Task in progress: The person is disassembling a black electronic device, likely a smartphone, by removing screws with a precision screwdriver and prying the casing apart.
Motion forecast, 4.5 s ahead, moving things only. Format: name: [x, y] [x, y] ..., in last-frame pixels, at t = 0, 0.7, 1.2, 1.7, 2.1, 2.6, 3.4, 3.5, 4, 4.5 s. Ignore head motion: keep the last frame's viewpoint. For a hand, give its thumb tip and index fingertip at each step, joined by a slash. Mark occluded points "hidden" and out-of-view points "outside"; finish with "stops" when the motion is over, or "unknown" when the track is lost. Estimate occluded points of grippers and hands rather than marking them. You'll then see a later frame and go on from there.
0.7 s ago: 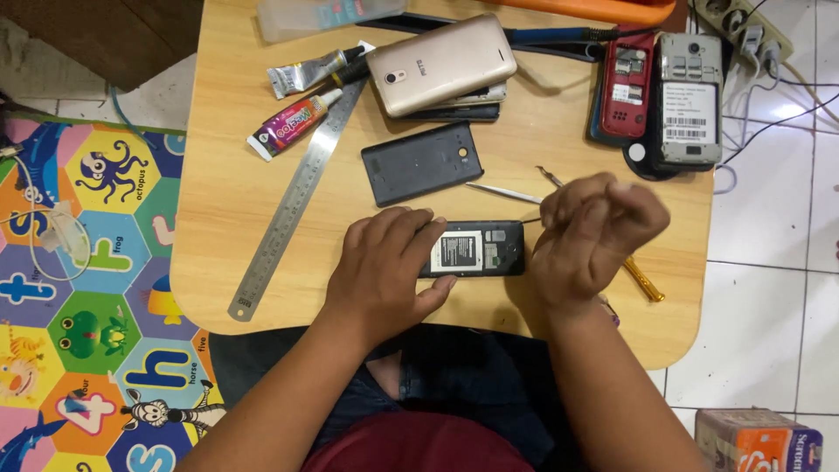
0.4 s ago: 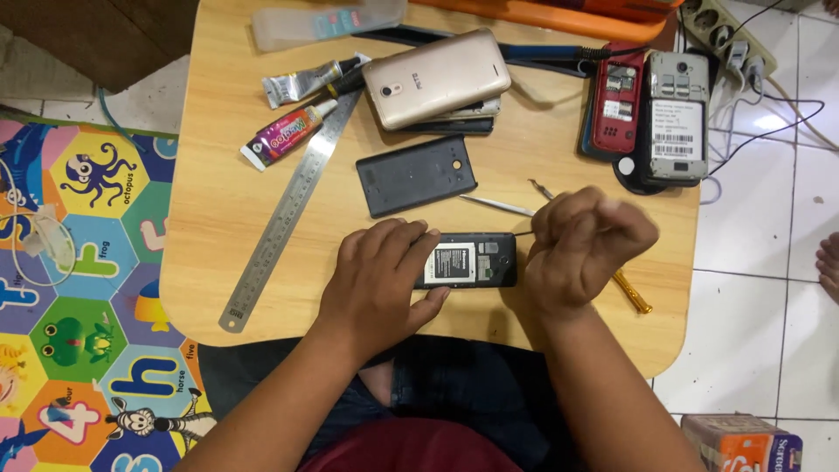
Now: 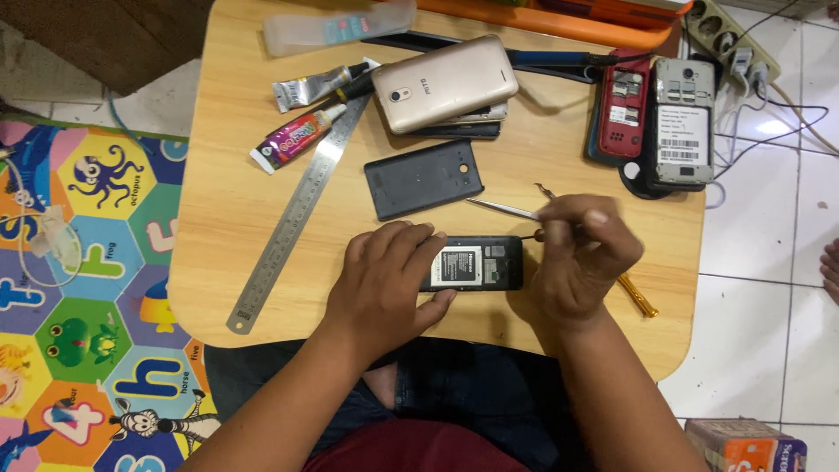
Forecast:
black precision screwdriver: [551, 235] [566, 233] [569, 234] [556, 239] [561, 241] [578, 242] [568, 247] [558, 250] [566, 250] [564, 247]
left hand: [447, 292]/[442, 235] [448, 290]/[442, 236] [448, 292]/[442, 237] [449, 296]/[442, 238] [448, 304]/[444, 242] [559, 247]/[584, 238] [570, 258]/[569, 243] [568, 263]/[569, 241] [559, 253]/[561, 251] [560, 265]/[550, 255]
right hand: [564, 216]/[596, 211] [547, 232]/[598, 209] [558, 230]/[595, 205] [546, 234]/[566, 217] [544, 237]/[574, 221] [594, 261]/[592, 229] [563, 259]/[577, 237] [537, 255]/[571, 240] [582, 256]/[580, 240] [577, 272]/[575, 237]

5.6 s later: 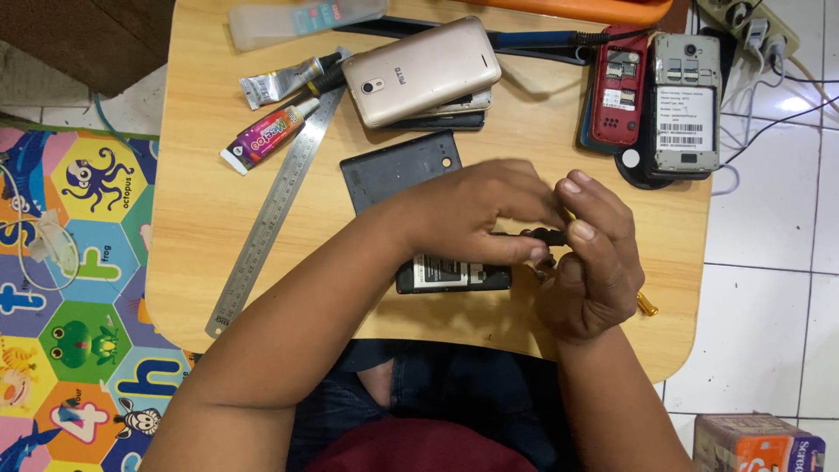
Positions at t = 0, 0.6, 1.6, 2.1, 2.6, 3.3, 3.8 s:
left hand: [551, 259]/[552, 242] [556, 271]/[546, 234] [553, 291]/[560, 199] [429, 304]/[417, 224] [432, 293]/[426, 227] stops
right hand: [568, 269]/[565, 227] [570, 267]/[567, 225] [544, 232]/[584, 214] [567, 230]/[593, 207] [560, 230]/[587, 203] [550, 227]/[603, 200] [532, 230]/[599, 182]

